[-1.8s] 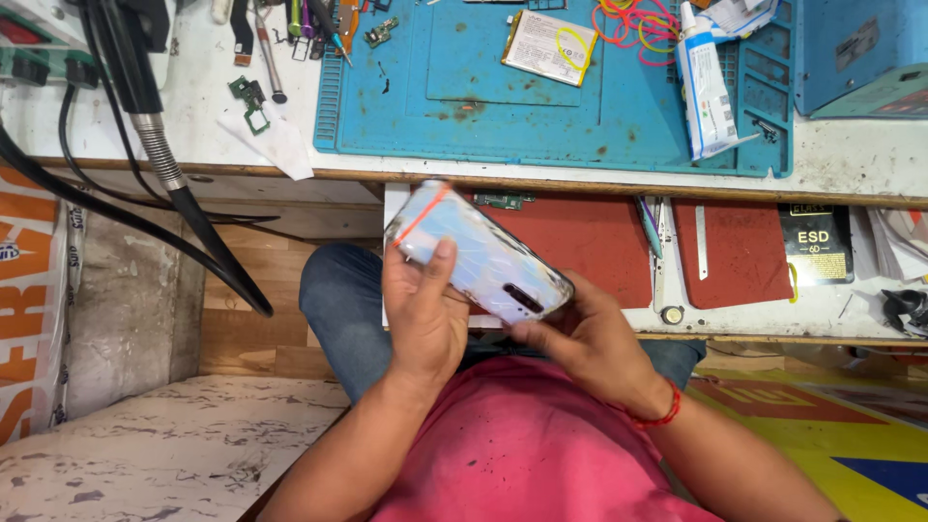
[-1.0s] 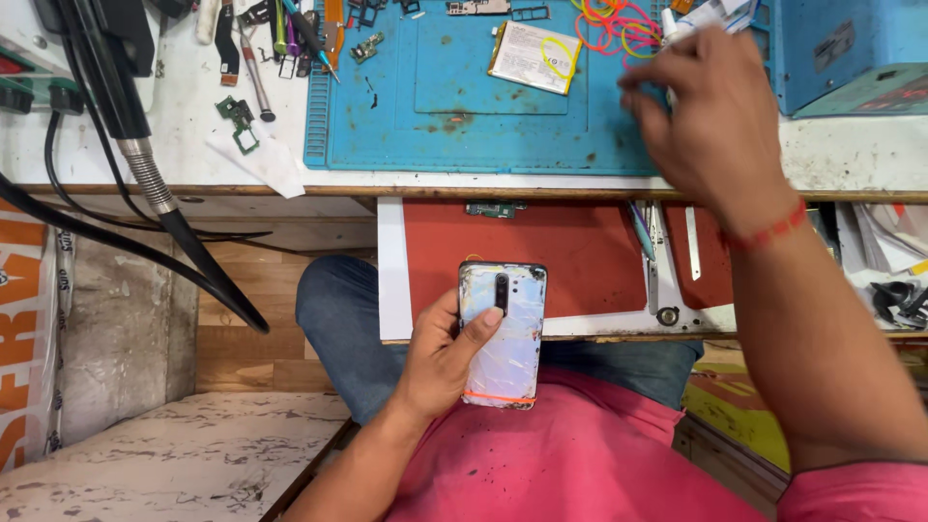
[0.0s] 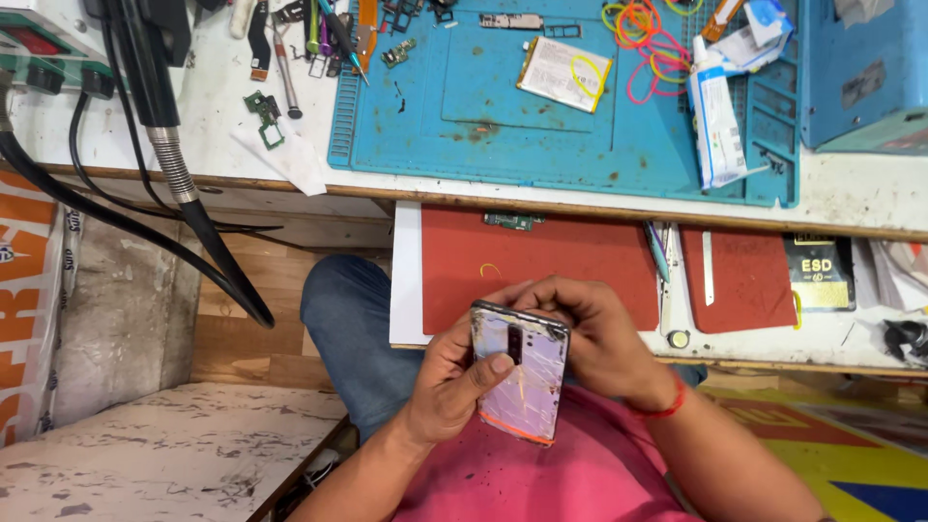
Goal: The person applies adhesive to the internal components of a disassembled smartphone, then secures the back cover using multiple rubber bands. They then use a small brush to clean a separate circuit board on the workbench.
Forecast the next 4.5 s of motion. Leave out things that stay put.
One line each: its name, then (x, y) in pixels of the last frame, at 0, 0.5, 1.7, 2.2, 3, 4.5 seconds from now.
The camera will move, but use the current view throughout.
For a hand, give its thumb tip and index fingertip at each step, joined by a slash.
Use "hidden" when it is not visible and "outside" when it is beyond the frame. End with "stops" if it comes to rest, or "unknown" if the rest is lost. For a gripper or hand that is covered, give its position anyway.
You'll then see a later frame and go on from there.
smartphone with iridescent back: (519, 373) (408, 355) (565, 376) (508, 399) (538, 442) (464, 340)
orange rubber band: hidden (607, 322) (574, 351) (531, 367) (580, 402) (519, 384)
left hand: (503, 358)/(520, 311) (396, 326)/(416, 305) (551, 404)/(545, 372) (520, 372)/(534, 357) (558, 418)/(556, 415) (483, 367)/(486, 346)
right hand: (532, 313)/(521, 316) (888, 283)/(897, 311) (578, 401)/(547, 346) (573, 403)/(566, 348) (555, 342)/(546, 361) (647, 124)/(657, 112)

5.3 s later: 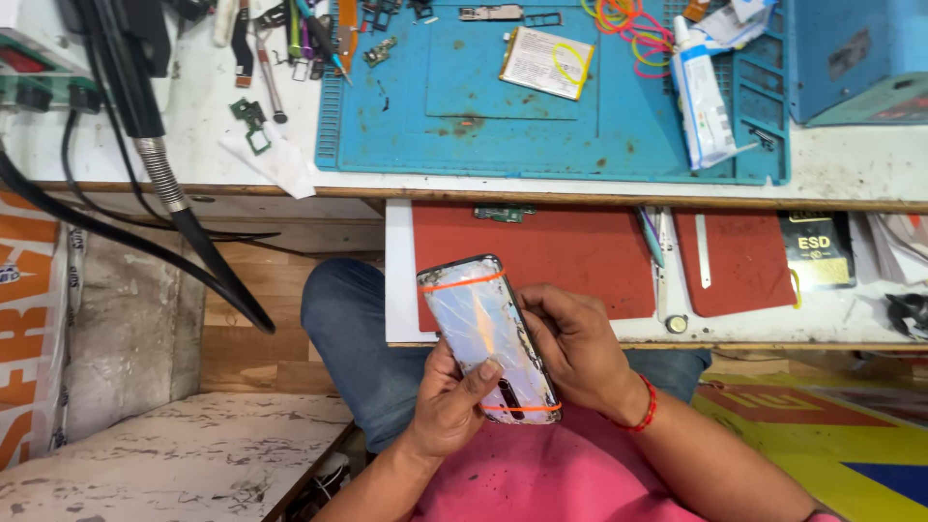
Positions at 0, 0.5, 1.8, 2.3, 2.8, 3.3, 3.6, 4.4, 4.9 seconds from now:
smartphone with iridescent back: (489, 341) (445, 328) (519, 372) (515, 324) (506, 324) (561, 327) (560, 327) (514, 348) (469, 364)
orange rubber band: (522, 409) (431, 401) (484, 423) (511, 396) (503, 394) (546, 401) (548, 398) (538, 408) (495, 429)
pink rubber band: hidden (580, 296) (526, 359) (511, 313) (504, 316) (555, 325) (554, 328) (527, 349) (483, 363)
left hand: (490, 368)/(495, 334) (435, 348)/(450, 312) (513, 387)/(509, 367) (499, 330)/(517, 307) (492, 330)/(511, 307) (529, 348)/(513, 323) (526, 350)/(509, 323) (509, 338)/(513, 310) (461, 352)/(474, 339)
right hand: (527, 313)/(517, 308) outside/(739, 232) (550, 359)/(520, 320) (537, 349)/(557, 320) (530, 351)/(547, 333) (607, 281)/(558, 270) (605, 281)/(557, 275) (542, 291)/(521, 277) (691, 45)/(691, 29)

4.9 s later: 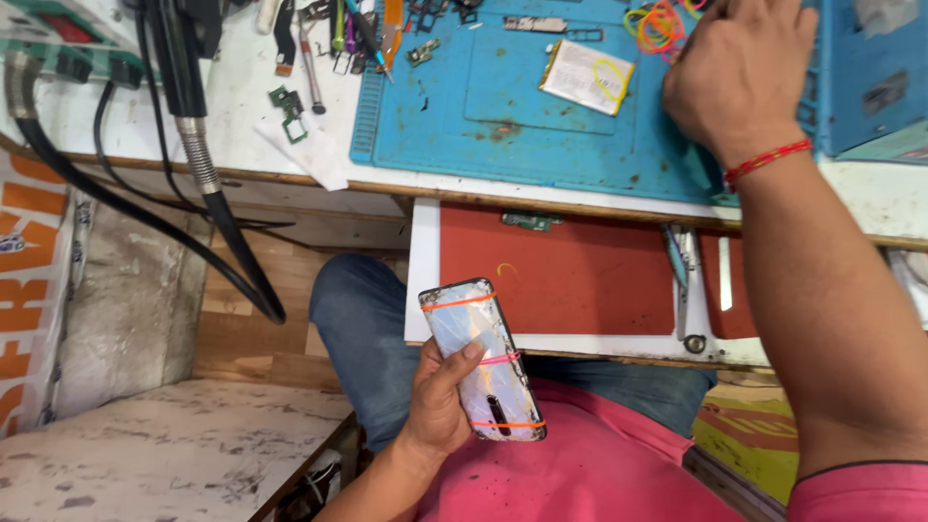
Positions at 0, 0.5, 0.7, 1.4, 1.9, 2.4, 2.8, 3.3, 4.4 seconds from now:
smartphone with iridescent back: (483, 360) (515, 365) (521, 370) (502, 366) (481, 286) (540, 303) (544, 380) (487, 350) (510, 352)
orange rubber band: (508, 425) (545, 430) (552, 435) (478, 427) (519, 345) (620, 299) (547, 318) (474, 300) (526, 303)
pink rubber band: (497, 360) (538, 371) (548, 377) (518, 377) (488, 273) (538, 306) (559, 391) (506, 359) (520, 368)
yellow rubber band: hidden hidden hidden (599, 273) (483, 279) (534, 298) (532, 379) (480, 368) (493, 346)
left hand: (476, 348)/(488, 335) (508, 354)/(520, 319) (518, 366)/(531, 354) (503, 360)/(510, 331) (470, 262)/(477, 242) (447, 305)/(482, 276) (541, 391)/(561, 373) (483, 348)/(495, 325) (507, 352)/(515, 333)
right hand: (713, 54)/(714, 39) (541, 328)/(527, 317) (548, 342)/(555, 332) (845, 303)/(673, 266) (549, 350)/(559, 348) (613, 307)/(607, 284) (630, 206)/(618, 188) (668, 92)/(693, 82) (827, 275)/(710, 273)

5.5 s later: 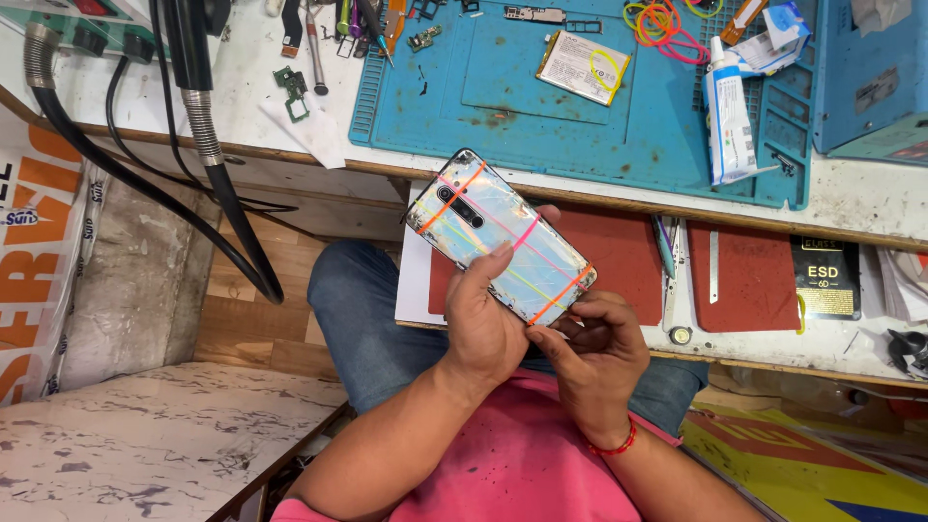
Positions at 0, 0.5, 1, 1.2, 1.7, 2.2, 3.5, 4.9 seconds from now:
smartphone with iridescent back: (500, 239) (494, 242) (559, 376) (559, 375) (555, 353) (501, 300) (532, 283) (531, 300)
orange rubber band: (452, 199) (444, 194) (570, 323) (573, 323) (563, 299) (488, 250) (533, 226) (524, 249)
pink rubber band: (523, 236) (512, 235) (558, 386) (558, 386) (554, 363) (511, 315) (532, 297) (541, 315)
yellow rubber band: (486, 252) (481, 256) (540, 374) (543, 373) (544, 351) (517, 301) (548, 276) (546, 294)
pink rubber band: (510, 232) (506, 233) (573, 372) (574, 372) (573, 353) (489, 310) (517, 283) (518, 310)
left hand: (500, 244)/(518, 200) (490, 240)/(537, 219) (518, 321)/(595, 356) (521, 321)/(595, 356) (512, 309)/(585, 343) (476, 260)/(515, 243) (465, 215)/(569, 237) (472, 248)/(567, 253)
right hand: (537, 333)/(575, 310) (534, 342)/(567, 325) (599, 265)/(557, 296) (624, 268)/(575, 292) (636, 281)/(589, 270) (552, 341)/(540, 299) (534, 354)/(575, 283) (575, 353)/(576, 318)

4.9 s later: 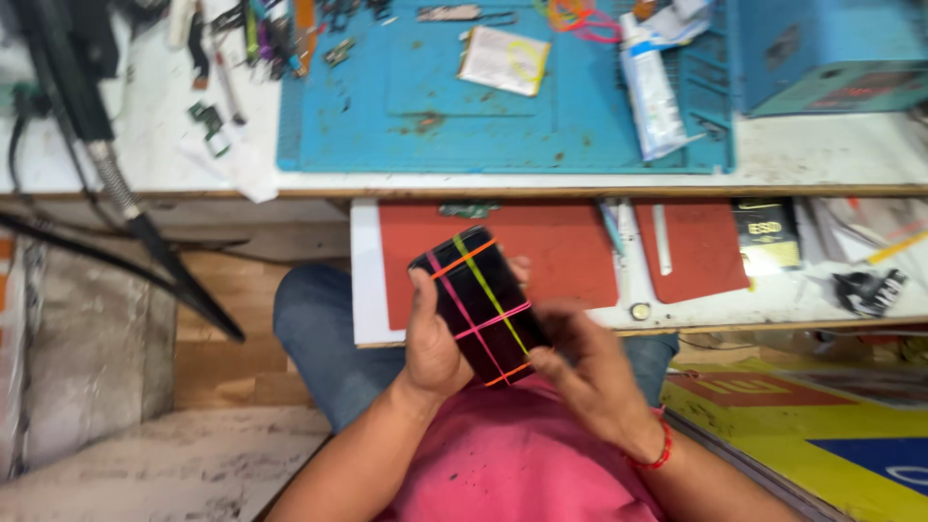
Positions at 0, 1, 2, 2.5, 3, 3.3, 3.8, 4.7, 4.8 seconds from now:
smartphone with iridescent back: (480, 307) (897, 318) outside outside hidden hidden hidden hidden hidden
pink rubber band: (492, 320) hidden hidden outside hidden hidden hidden hidden hidden
yellow rubber band: (493, 299) hidden hidden outside hidden hidden hidden hidden hidden
small green circuit board: (467, 210) (482, 212) (505, 251) stops
left hand: (408, 268)/(504, 255) (477, 249)/(467, 224) (484, 292)/(500, 265) (495, 295)/(501, 271) (493, 294)/(505, 271) (487, 290)/(507, 266) (490, 289)/(508, 267) (490, 289)/(505, 269) (512, 304)/(514, 286)
right hand: (532, 350)/(531, 315) outside/(896, 296) unknown

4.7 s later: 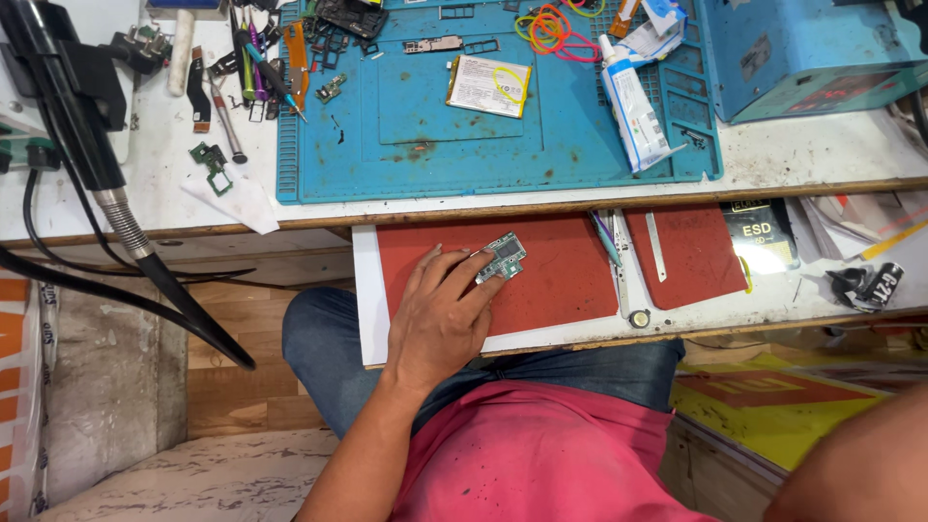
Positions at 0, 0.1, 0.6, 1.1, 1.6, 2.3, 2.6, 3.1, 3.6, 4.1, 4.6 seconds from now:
small green circuit board: (502, 258) (503, 262) (498, 262) (481, 268) (472, 271) (475, 265) (477, 268) (476, 257) (479, 274) (482, 279) (483, 271)
purple and teal toothbrush: (605, 239) (605, 239) (605, 239) (605, 248) (559, 271) (528, 275) (526, 290) (496, 281) (518, 267) (513, 284) (500, 292)
left hand: (488, 298)/(501, 278) (509, 312)/(510, 294) (565, 389)/(538, 386) (491, 294)/(461, 255) (486, 302)/(451, 262) (481, 300)/(450, 262) (481, 301)/(451, 263) (478, 299)/(443, 262) (477, 307)/(446, 275) stops
right hand: (867, 394)/(862, 347) (782, 394)/(804, 336) (553, 318)/(588, 254) (614, 266)/(615, 240) (574, 296)/(575, 276) (559, 301)/(541, 268) (554, 300)/(546, 277) (557, 320)/(510, 279) (564, 322)/(514, 280) (557, 308)/(516, 268) (546, 313)/(509, 278)

